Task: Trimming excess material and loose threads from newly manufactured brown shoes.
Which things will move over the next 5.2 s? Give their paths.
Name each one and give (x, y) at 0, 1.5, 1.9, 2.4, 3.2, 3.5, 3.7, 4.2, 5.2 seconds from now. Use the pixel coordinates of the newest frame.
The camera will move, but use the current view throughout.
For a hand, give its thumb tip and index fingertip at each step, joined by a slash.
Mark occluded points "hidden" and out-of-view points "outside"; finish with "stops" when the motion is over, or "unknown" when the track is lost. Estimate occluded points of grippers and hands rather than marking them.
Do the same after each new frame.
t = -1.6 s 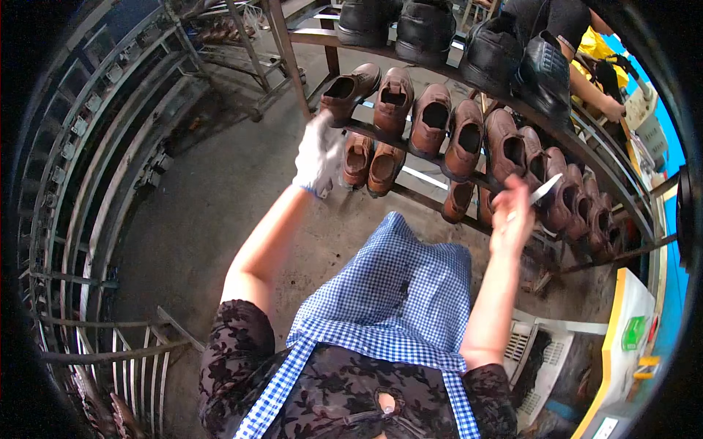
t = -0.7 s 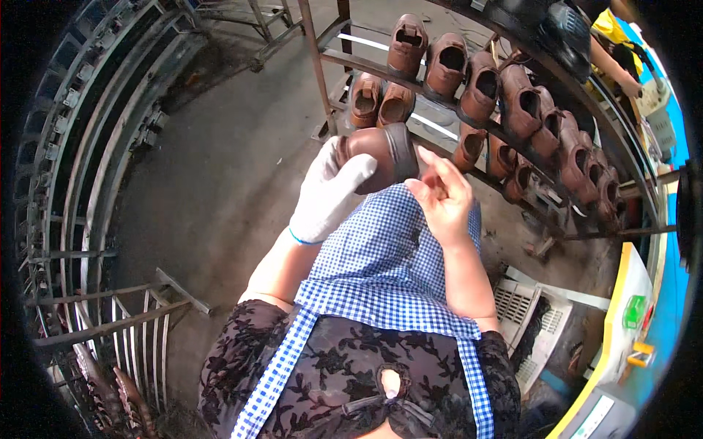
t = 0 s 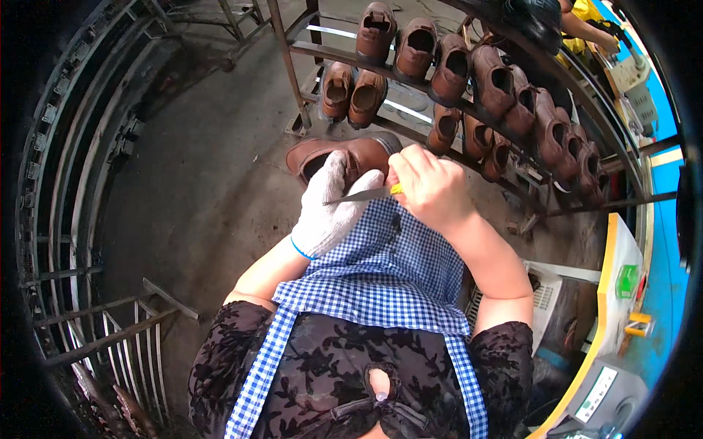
brown leather shoe: (343, 159) (373, 175) (324, 106) (316, 24) (330, 28) stops
brown leather shoe: (376, 33) (376, 33) (376, 33) (376, 33) (375, 85) (355, 165) (368, 176) (377, 191) (368, 107)
yellow-handled trimming knife: (379, 193) hidden hidden (380, 159) (397, 156) (422, 193) (431, 208) hidden hidden
left hand: (373, 181)/(357, 169) (362, 154)/(325, 108) (337, 155)/(297, 122) (288, 42)/(291, 23) (367, 99)/(362, 88) (371, 248)/(373, 232) (315, 193)/(316, 178) (361, 184)/(327, 135) (381, 188)/(372, 158)
right hand: (395, 175)/(400, 165) (386, 232)/(384, 208) (362, 147)/(347, 148) (371, 163)/(363, 163) (399, 156)/(376, 150) (412, 203)/(390, 192) (416, 225)/(405, 194) (424, 216)/(397, 209) (402, 145)/(378, 156)

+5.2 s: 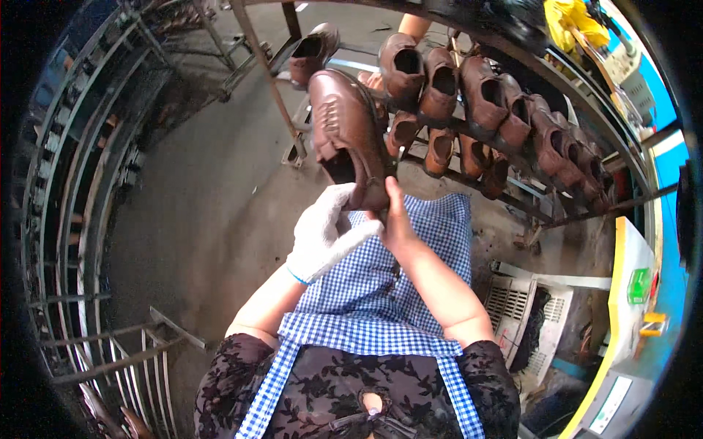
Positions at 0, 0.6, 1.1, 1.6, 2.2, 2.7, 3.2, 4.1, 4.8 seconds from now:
brown leather shoe: (349, 137) (351, 38) (350, 60) stops
brown leather shoe: (401, 71) (401, 71) (392, 92) (353, 166) (328, 177) (346, 189) (346, 170) (400, 127) (396, 74)
yellow-handled trimming knife: hidden (401, 162) (415, 171) (406, 170) (385, 185) (410, 162) (414, 186) hidden (420, 175)
left hand: (367, 219)/(356, 190) (344, 58)/(340, 37) (396, 123)/(384, 117) (333, 169)/(354, 172) (359, 190)/(362, 180) (376, 209)/(377, 191) (381, 263)/(370, 247) (373, 206)/(367, 174) (431, 146)/(436, 113)
right hand: (391, 172)/(368, 184) (381, 165)/(366, 169) (399, 163)/(396, 149) (397, 200)/(407, 165) (392, 223)/(386, 195) (414, 196)/(417, 168) (411, 217)/(402, 189) (428, 181)/(393, 181) (415, 175)/(404, 180)

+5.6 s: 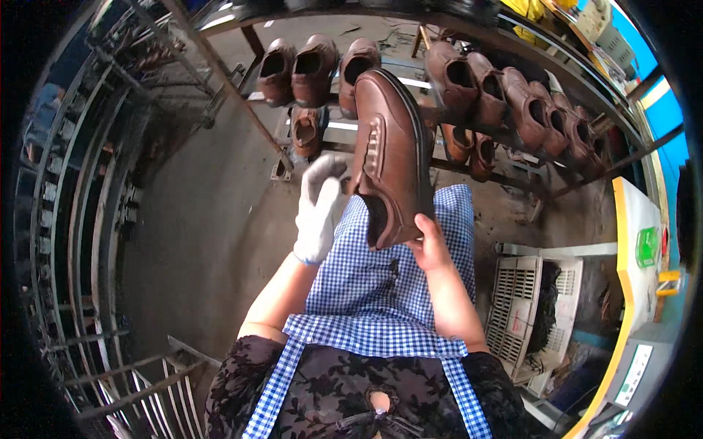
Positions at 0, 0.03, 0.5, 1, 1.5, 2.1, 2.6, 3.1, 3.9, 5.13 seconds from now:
brown leather shoe: (391, 157) (390, 162) (373, 200) (401, 199) (407, 84) (405, 76) stops
brown leather shoe: (451, 79) (451, 79) (451, 79) (451, 79) (451, 79) (450, 65) (439, 154) (414, 222) (419, 200) (446, 79)
brown leather shoe: (488, 90) (488, 90) (488, 90) (488, 90) (488, 90) (488, 90) (488, 90) (488, 90) (488, 90) (481, 75)
left hand: (333, 181)/(334, 164) (329, 174)/(332, 156) (320, 158)/(324, 137) (353, 160)/(353, 133) (341, 172)/(348, 163) (465, 109)/(461, 79) (413, 193)/(403, 158) (382, 182)/(378, 140) (367, 133)/(371, 114) (498, 131)/(500, 93)
right hand: (415, 214)/(408, 202) (416, 219)/(409, 205) (432, 231)/(401, 229) (439, 226)/(404, 240) (436, 110)/(390, 109) (450, 150)/(432, 145) (465, 203)/(433, 196) (462, 268)/(440, 262) (459, 238)/(424, 249) (473, 157)/(463, 157)

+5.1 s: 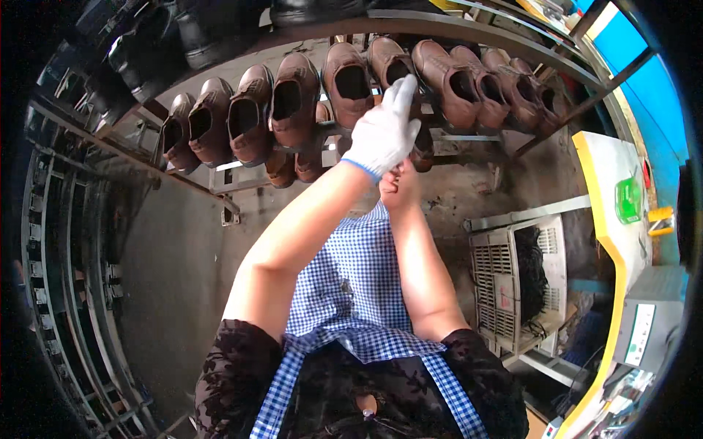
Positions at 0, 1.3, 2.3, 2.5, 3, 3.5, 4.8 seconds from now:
brown leather shoe: (392, 68) (405, 219) (422, 172) (393, 138) (397, 87) stops
brown leather shoe: (448, 86) (448, 86) (448, 86) (448, 86) (448, 86) (446, 73) (469, 163)
yellow-handled trimming knife: hidden hidden (504, 140) (511, 127) (486, 148) (459, 128) (536, 208)
left hand: (417, 125)/(410, 84) (351, 218)/(334, 163) (340, 183)/(349, 181) (361, 182)/(376, 177) (404, 125)/(396, 120) (458, 118)/(458, 91) (454, 187)/(467, 162)
right hand: (408, 152)/(396, 156) (462, 250)/(429, 239) (500, 155)/(483, 143) (495, 127)/(489, 128) (469, 142)/(466, 143) (454, 136)/(460, 135) (522, 237)/(539, 208)

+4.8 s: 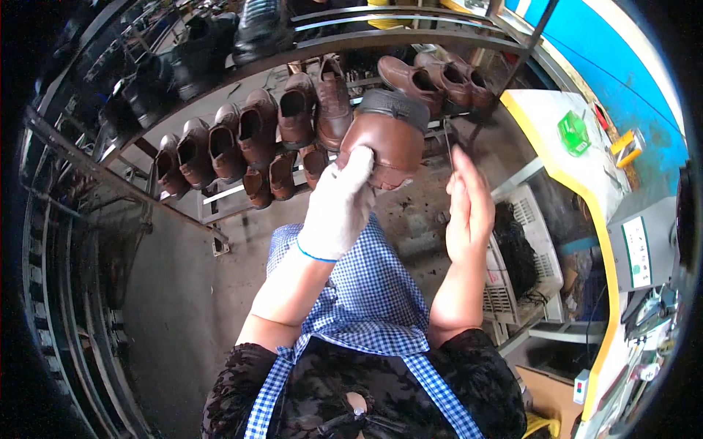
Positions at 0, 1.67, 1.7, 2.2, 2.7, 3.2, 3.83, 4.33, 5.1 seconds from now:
brown leather shoe: (384, 137) (299, 195) (298, 196) (287, 198) (278, 201) (278, 201) (290, 219) (314, 200) (368, 227)
yellow-handled trimming knife: (451, 151) (378, 175) (377, 180) (358, 186) (349, 187) (344, 184) (360, 157) (398, 198) hidden
left hand: (362, 150)/(379, 135) (346, 215)/(342, 191) (343, 213)/(341, 193) (344, 210)/(335, 192) (337, 209)/(329, 193) (335, 210)/(330, 196) (357, 229)/(344, 205) (371, 273)/(377, 246) (357, 215)/(335, 165)
right hand: (449, 181)/(454, 150) (400, 205)/(391, 178) (399, 215)/(389, 188) (379, 224)/(367, 199) (369, 225)/(357, 201) (366, 228)/(352, 197) (378, 193)/(372, 168) (404, 241)/(384, 211) (424, 237)/(394, 225)

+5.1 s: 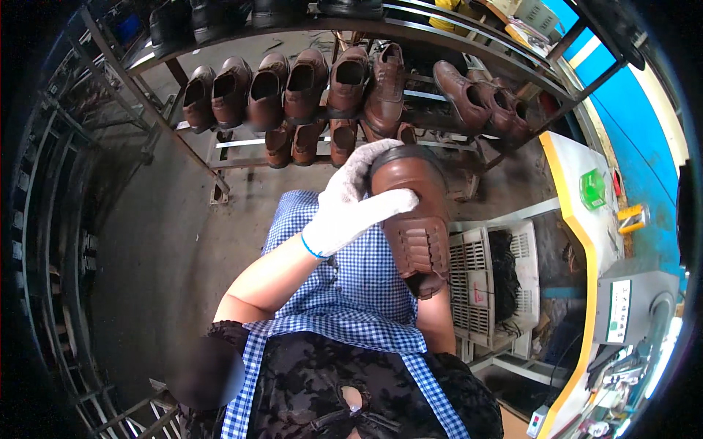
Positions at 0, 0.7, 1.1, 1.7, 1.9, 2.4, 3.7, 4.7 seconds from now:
brown leather shoe: (412, 217) (447, 143) (436, 102) (434, 84) stops
brown leather shoe: (461, 98) (461, 98) (461, 98) (461, 98) (468, 99) (456, 152) (341, 206) (456, 152)
left hand: (413, 202)/(395, 147) (352, 169)/(357, 159) (366, 185)/(370, 178) (359, 200)/(359, 199) (369, 205)/(370, 201) (367, 171)/(371, 156) (286, 147)/(314, 145) (338, 179)/(341, 172)
right hand: (434, 242)/(408, 223) (442, 197)/(423, 197) (453, 139)/(418, 138) (478, 128)/(482, 127) (471, 124)/(481, 122) (457, 236)/(472, 240) (372, 275)/(410, 227) (439, 182)/(446, 176)

